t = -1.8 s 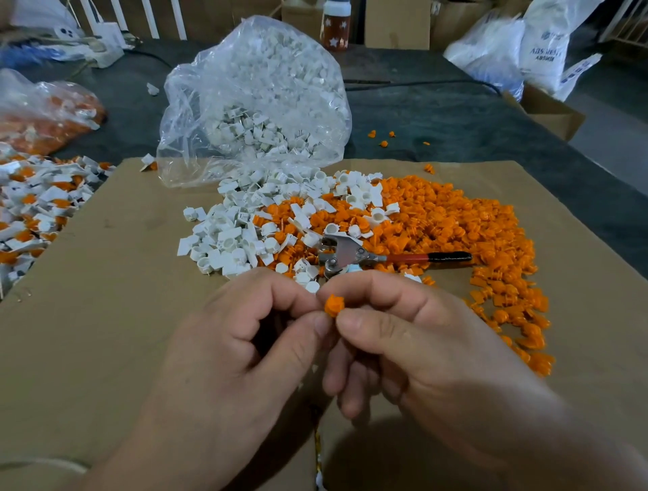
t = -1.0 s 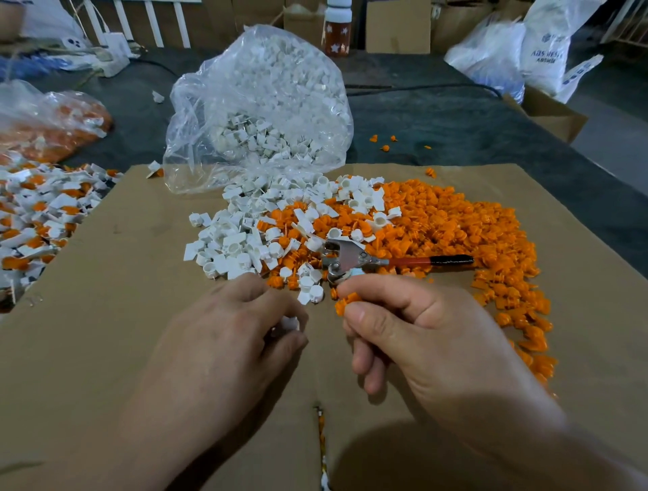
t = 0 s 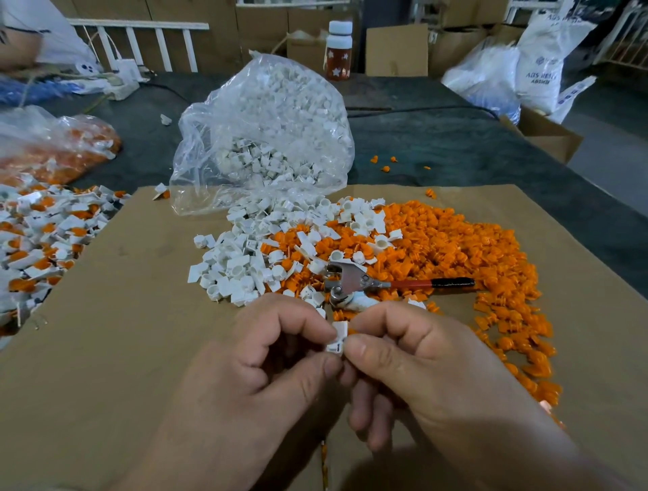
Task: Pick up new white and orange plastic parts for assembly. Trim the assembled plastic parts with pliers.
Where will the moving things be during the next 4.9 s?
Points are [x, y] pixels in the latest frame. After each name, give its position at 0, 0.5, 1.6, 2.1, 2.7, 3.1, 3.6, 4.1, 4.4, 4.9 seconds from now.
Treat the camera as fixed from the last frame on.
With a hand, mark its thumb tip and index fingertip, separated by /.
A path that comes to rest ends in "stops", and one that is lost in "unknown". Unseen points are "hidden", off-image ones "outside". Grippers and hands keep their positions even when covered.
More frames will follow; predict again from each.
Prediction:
red-handled pliers: [362, 286] [362, 286] [362, 286] [372, 300] [373, 302] [391, 272] [361, 324] [359, 329] [359, 336] [364, 344]
small orange plastic part: [346, 335] [349, 335] [340, 350] [314, 328] [298, 318] [290, 308] [282, 303] [286, 305] [294, 314] [300, 320]
small white plastic part: [337, 337] [335, 334] [325, 343] [301, 319] [287, 311] [277, 301] [268, 295] [273, 298] [282, 304] [288, 307]
left hand: [339, 365]/[327, 328] [333, 363]/[328, 334] [320, 365]/[328, 331] [315, 357]/[308, 330] [298, 345]/[293, 329] [289, 340]/[282, 317] [288, 329]/[274, 305] [284, 324]/[277, 305] [289, 327]/[281, 308] [287, 334]/[292, 319]
right hand: [347, 341]/[338, 351] [355, 340]/[334, 333] [336, 361]/[337, 354] [373, 340]/[387, 267] [386, 340]/[385, 270] [411, 307]/[409, 265] [386, 356]/[376, 297] [388, 364]/[373, 310] [388, 366]/[366, 309] [379, 366]/[393, 359]

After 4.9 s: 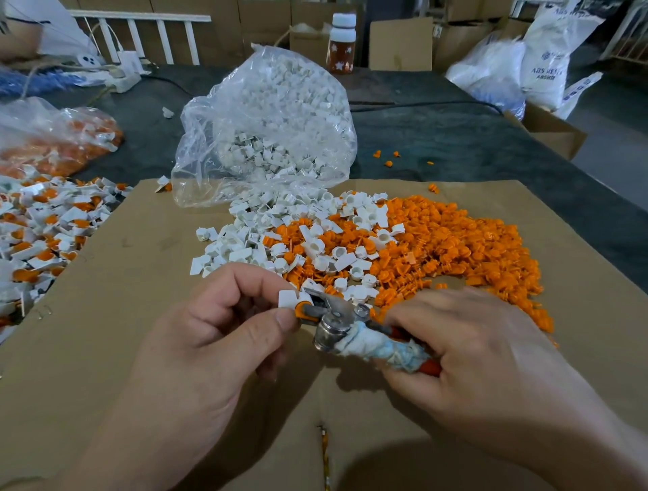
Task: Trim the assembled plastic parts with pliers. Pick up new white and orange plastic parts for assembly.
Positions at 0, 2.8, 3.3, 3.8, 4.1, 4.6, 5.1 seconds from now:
red-handled pliers: [367, 336] [368, 311] stops

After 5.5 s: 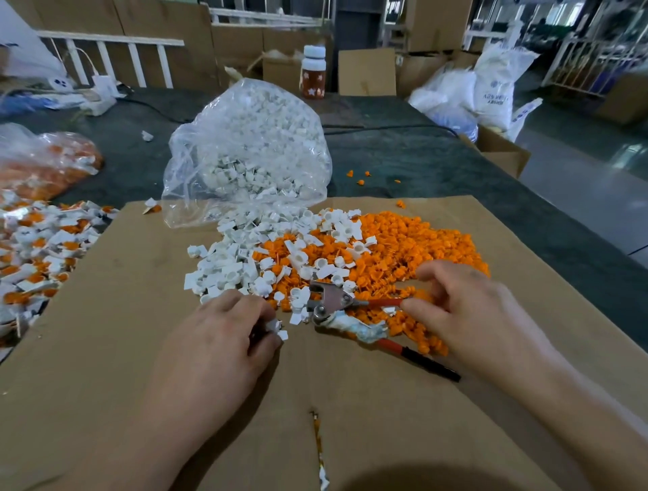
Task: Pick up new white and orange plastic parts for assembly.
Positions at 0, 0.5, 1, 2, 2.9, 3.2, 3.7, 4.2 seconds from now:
small orange plastic part: hidden [380, 288] [346, 300] [334, 306] [316, 333] [311, 335] [315, 331] [325, 354]
small white plastic part: [276, 329] [276, 305] [285, 318] [283, 307] [305, 324] [301, 328] [303, 325] [315, 342]
left hand: [278, 333]/[275, 324] [275, 310]/[281, 293] [286, 333]/[296, 300] [286, 309]/[294, 307] [318, 340]/[314, 324] [315, 345]/[313, 338] [326, 353]/[317, 329] [330, 373]/[317, 350]
right hand: [400, 298]/[407, 284] [390, 288]/[369, 256] [347, 294]/[330, 286] [338, 301]/[329, 304] [314, 334]/[305, 333] [307, 340]/[305, 338] [318, 318]/[308, 324] [321, 340]/[315, 332]

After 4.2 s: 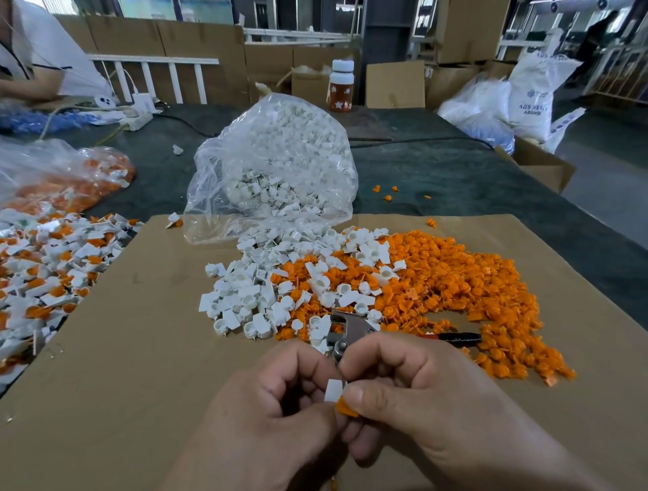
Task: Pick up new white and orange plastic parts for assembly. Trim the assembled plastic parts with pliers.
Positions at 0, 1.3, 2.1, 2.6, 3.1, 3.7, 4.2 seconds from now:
red-handled pliers: [357, 330] [377, 355] [376, 342] [372, 361] [369, 365] [368, 380] [366, 381]
small orange plastic part: [346, 407] [300, 342] [293, 333] [301, 339] [297, 342] [307, 358] [301, 351]
small white plastic part: [335, 391] [288, 337] [279, 328] [286, 332] [282, 333] [296, 346] [290, 339]
left hand: [352, 432]/[337, 398] [301, 370]/[303, 352] [300, 364]/[294, 338] [301, 357]/[289, 335] [286, 361]/[288, 338] [299, 363]/[297, 336] [291, 348]/[291, 333]
right hand: [342, 390]/[335, 379] [410, 403]/[390, 319] [413, 376]/[401, 337] [404, 400]/[375, 345] [402, 401]/[369, 345] [397, 410]/[368, 361] [382, 407]/[378, 390]

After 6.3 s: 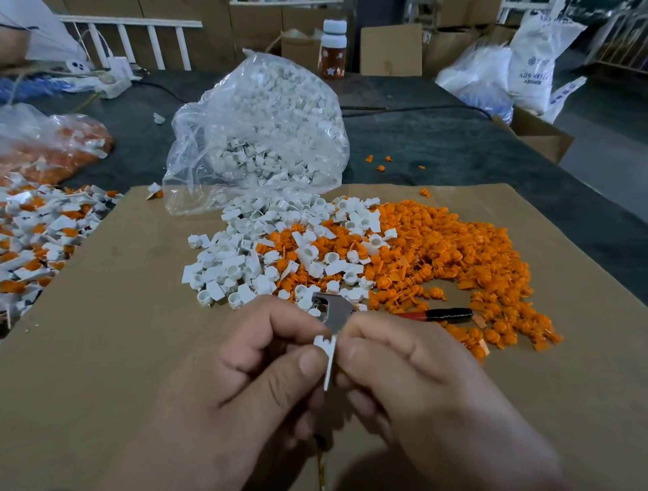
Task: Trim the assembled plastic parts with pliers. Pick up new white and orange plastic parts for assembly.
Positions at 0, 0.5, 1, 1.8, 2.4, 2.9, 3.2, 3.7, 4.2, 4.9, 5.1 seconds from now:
small orange plastic part: hidden hidden hidden hidden hidden hidden hidden hidden [406, 293] [344, 327] [336, 333]
small white plastic part: hidden hidden hidden hidden hidden hidden hidden [252, 307] [293, 296] [311, 316] [312, 319]
right hand: [329, 348]/[340, 390] [332, 336]/[359, 375] [342, 331]/[372, 360] [400, 309]/[410, 297] [421, 307]/[432, 292] [412, 331]/[419, 334] [408, 330]/[408, 327] [401, 292]/[395, 293] [416, 309]/[384, 275] [351, 325]/[329, 314] [340, 337]/[324, 321]

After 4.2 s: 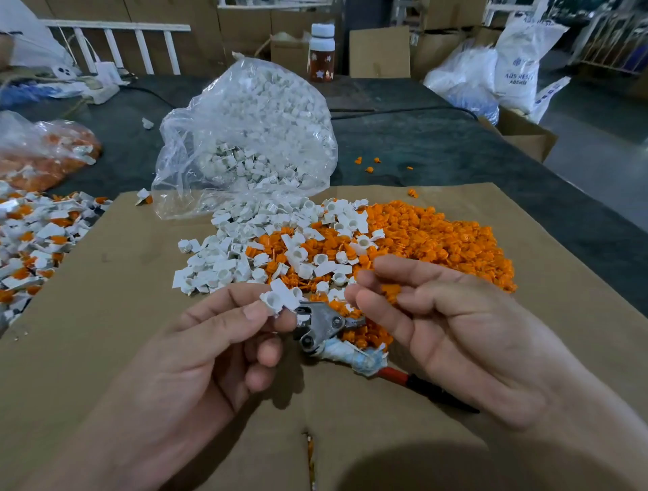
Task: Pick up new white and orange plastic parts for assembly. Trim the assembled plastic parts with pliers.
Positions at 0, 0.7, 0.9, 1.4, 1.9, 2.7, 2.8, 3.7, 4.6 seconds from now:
red-handled pliers: [347, 339] [347, 339] [347, 339] [347, 339] [347, 339] [347, 339] [347, 339] [355, 340] [365, 285]
small orange plastic part: [390, 292] [329, 326] [321, 332] [319, 332] [325, 333] [318, 351] [320, 356] [276, 313] [265, 306]
small white plastic part: [279, 298] [296, 316] [297, 318] [301, 325] [312, 325] [305, 340] [307, 342] [260, 305] [249, 300]
left hand: [266, 331]/[268, 302] [313, 380]/[296, 328] [309, 374]/[295, 320] [308, 360]/[303, 315] [331, 362]/[321, 333] [312, 370]/[304, 336] [316, 372]/[307, 338] [277, 342]/[269, 318] [274, 344]/[262, 312]
right hand: [399, 306]/[368, 274] [336, 324]/[315, 314] [326, 336]/[309, 320] [328, 341]/[311, 320] [317, 348]/[318, 338] [324, 343]/[308, 329] [322, 342]/[304, 335] [362, 383]/[353, 294] [377, 324]/[368, 275]

